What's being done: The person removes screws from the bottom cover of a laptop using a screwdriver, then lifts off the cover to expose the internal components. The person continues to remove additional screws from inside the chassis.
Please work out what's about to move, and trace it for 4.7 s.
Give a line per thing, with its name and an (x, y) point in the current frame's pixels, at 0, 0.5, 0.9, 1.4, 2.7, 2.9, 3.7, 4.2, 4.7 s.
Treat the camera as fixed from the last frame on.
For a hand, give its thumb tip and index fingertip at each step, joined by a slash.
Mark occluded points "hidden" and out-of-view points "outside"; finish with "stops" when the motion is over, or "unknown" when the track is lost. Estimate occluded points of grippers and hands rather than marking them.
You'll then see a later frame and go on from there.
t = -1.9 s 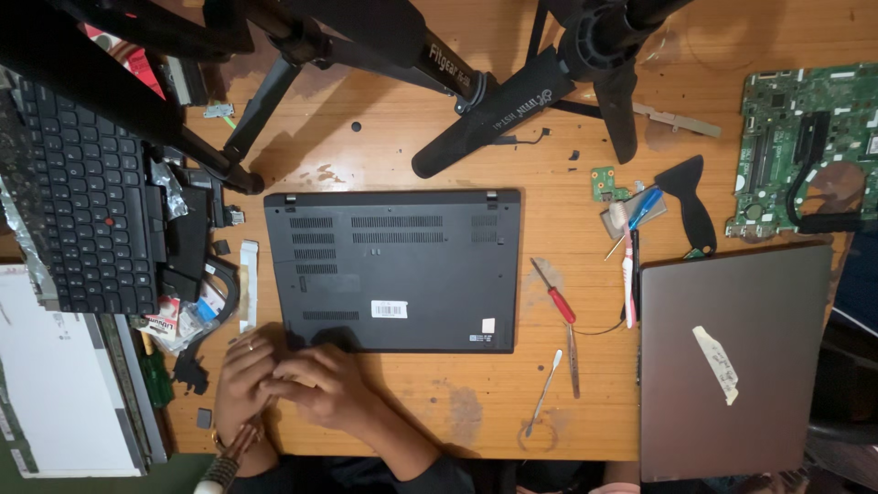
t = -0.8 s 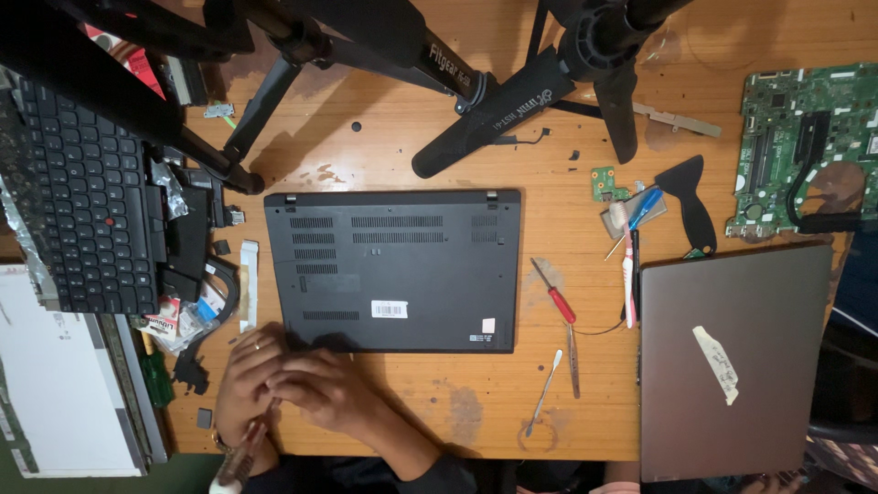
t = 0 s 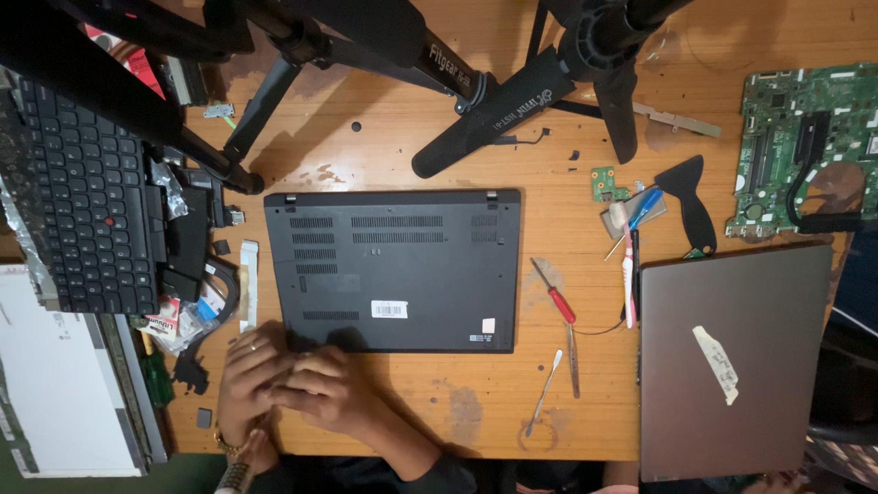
screwdriver with stars-and-stripes handle and white cap: (252, 440) (255, 443) (231, 440) (270, 342) (220, 368) (205, 365) (220, 343) (221, 358) (239, 343)
left hand: (292, 378)/(293, 366) (292, 387)/(291, 374) (271, 347)/(272, 339) (290, 306)/(292, 296) (292, 290)/(291, 287) (284, 285)/(286, 290) (290, 288)/(287, 284) (277, 286)/(274, 290) (295, 294)/(291, 292)
right hand: (276, 399)/(273, 399) (283, 394)/(275, 394) (238, 383)/(244, 376) (274, 310)/(280, 317) (254, 322)/(263, 327) (251, 329)/(255, 332) (261, 313)/(260, 311) (248, 318)/(246, 319) (253, 310)/(245, 310)

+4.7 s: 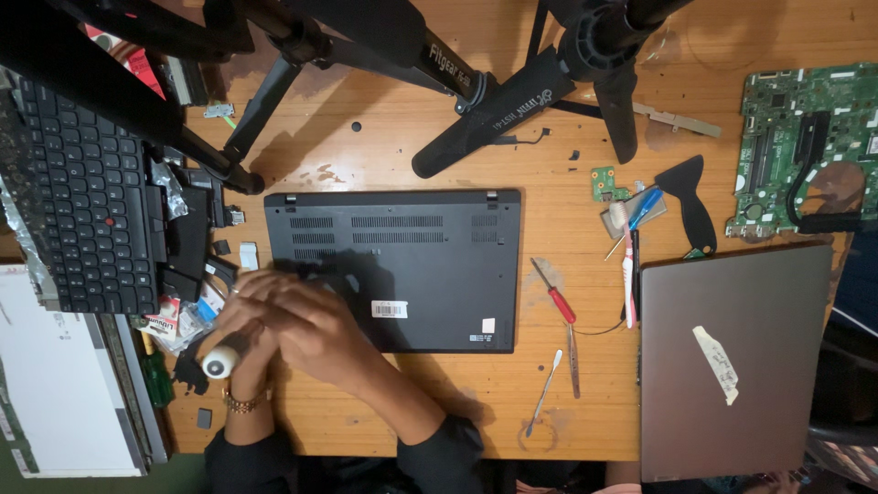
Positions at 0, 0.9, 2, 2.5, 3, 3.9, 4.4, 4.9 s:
screwdriver with stars-and-stripes handle and white cap: (239, 342) (365, 322) (360, 249) (352, 248) (364, 235) (355, 242) (380, 226) (398, 215)
left hand: (295, 293)/(290, 291) (382, 290)/(383, 277) (382, 224)/(378, 214) (375, 225)/(382, 211) (382, 222)/(378, 209) (387, 227)/(385, 210) (387, 227)/(387, 205) (390, 222)/(389, 201)
right hand: (253, 309)/(245, 309) (352, 297)/(363, 279) (384, 239)/(365, 212) (374, 226)/(367, 211) (383, 212)/(378, 209) (378, 220)/(380, 218) (392, 214)/(389, 206) (399, 211)/(396, 200)

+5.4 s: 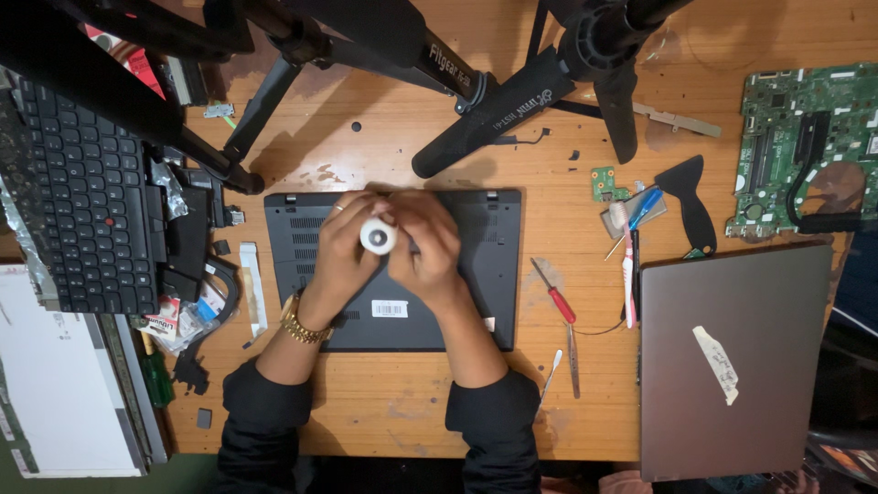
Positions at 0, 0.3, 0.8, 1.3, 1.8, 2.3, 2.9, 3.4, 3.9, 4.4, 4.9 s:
screwdriver with stars-and-stripes handle and white cap: (380, 231) (388, 236) (378, 238) (379, 235) (371, 235) (371, 229) (353, 231) (350, 230) (353, 239) (356, 239) (457, 285)
left hand: (387, 226)/(388, 202) (391, 226)/(389, 205) (393, 224)/(388, 204) (392, 227)/(387, 203) (389, 225)/(386, 203) (383, 224)/(385, 201) (376, 226)/(377, 211) (377, 225)/(376, 216) (390, 222)/(378, 219) (384, 220)/(381, 212) (437, 254)/(445, 243)
right hand: (389, 215)/(386, 209) (378, 217)/(384, 206) (383, 220)/(390, 214) (382, 215)/(388, 215) (383, 218)/(385, 215) (384, 211)/(387, 210) (371, 214)/(372, 210) (371, 216)/(368, 208) (369, 223)/(357, 208) (384, 225)/(376, 218) (458, 269)/(448, 255)

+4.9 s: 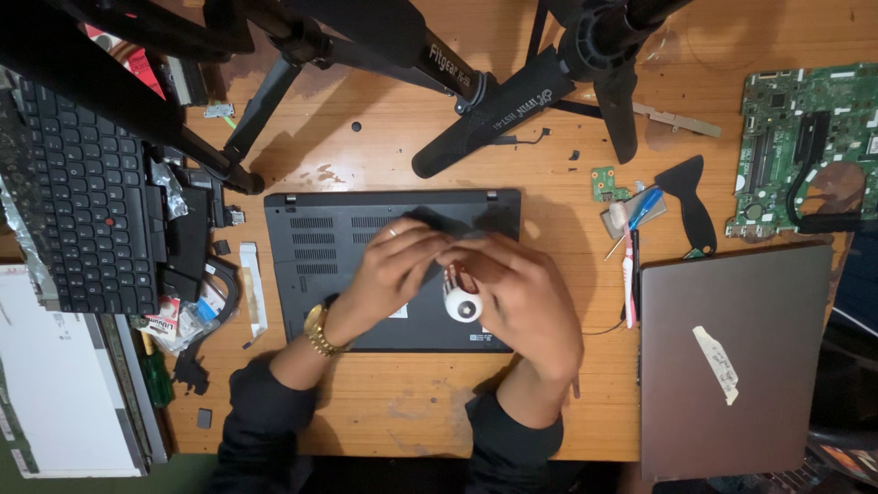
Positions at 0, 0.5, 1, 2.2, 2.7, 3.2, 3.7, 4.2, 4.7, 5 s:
screwdriver with stars-and-stripes handle and white cap: (457, 285) (469, 286) (446, 289) (450, 287) (432, 326) (417, 298) (381, 343) (277, 320) (231, 294) (221, 280)
left hand: (436, 254)/(445, 243) (442, 251)/(447, 239) (447, 261)/(444, 237) (449, 254)/(443, 241) (449, 264)/(434, 252) (450, 275)/(441, 242) (402, 289)/(398, 259) (263, 238)/(277, 228) (257, 233)/(272, 208) (258, 228)/(273, 210)
right hand: (458, 269)/(448, 255) (447, 276)/(446, 257) (451, 280)/(436, 263) (458, 288)/(443, 267) (444, 288)/(430, 273) (444, 265)/(427, 265) (380, 307)/(381, 302) (295, 286)/(273, 276) (260, 273)/(246, 253) (260, 258)/(245, 246)

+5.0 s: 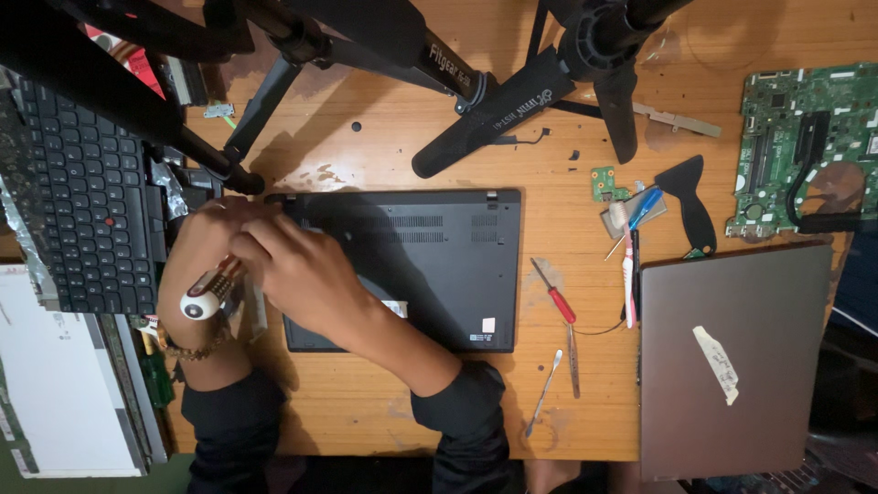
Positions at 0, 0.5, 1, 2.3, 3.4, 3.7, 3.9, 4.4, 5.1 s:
screwdriver with stars-and-stripes handle and white cap: (221, 280) (223, 271) (218, 273) (217, 285) (237, 265) (239, 266) (243, 262) (230, 266) (229, 282)
left hand: (258, 228)/(272, 210) (253, 231)/(255, 222) (256, 224)/(256, 220) (259, 233)/(257, 223) (252, 239)/(254, 234) stops
right hand: (259, 257)/(245, 245) (252, 253)/(241, 245) (243, 255)/(241, 241) (245, 260)/(242, 249) (253, 241)/(238, 217) (256, 246)/(236, 240) (263, 239)/(239, 213) (253, 245)/(239, 229) (245, 258)/(229, 250)

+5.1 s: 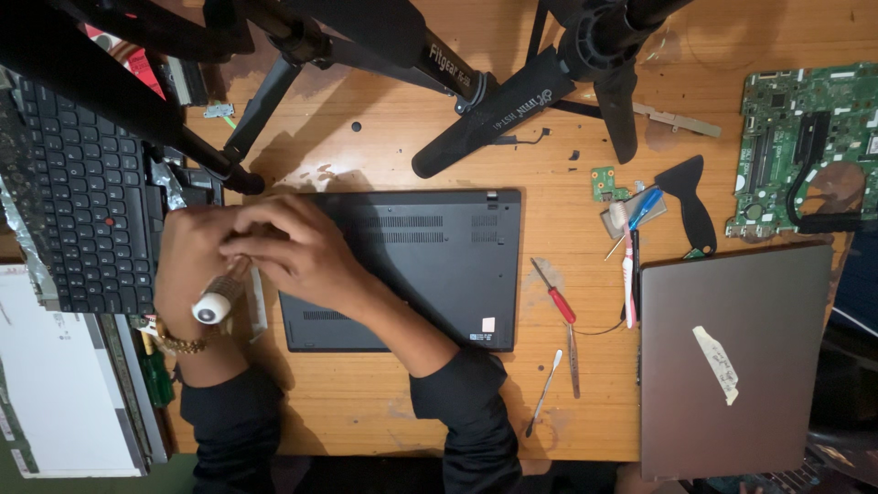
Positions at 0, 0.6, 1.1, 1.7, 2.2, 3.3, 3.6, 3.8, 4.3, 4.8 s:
screwdriver with stars-and-stripes handle and white cap: (229, 283) (228, 272) (226, 265) (218, 282) (224, 283) (231, 269) (231, 261) (236, 272) (246, 266) (230, 251)
left hand: (256, 223)/(251, 230) (248, 229)/(254, 233) (249, 235)/(254, 232) (243, 236)/(252, 232) (254, 231)/(257, 226) stops
right hand: (244, 258)/(229, 251) (256, 243)/(231, 228) (250, 239)/(235, 219) (248, 259)/(241, 246) (247, 255)/(239, 245) (247, 252)/(239, 241) (256, 240)/(241, 215) (248, 251)/(239, 239) (255, 238)/(236, 221) (253, 231)/(241, 213)

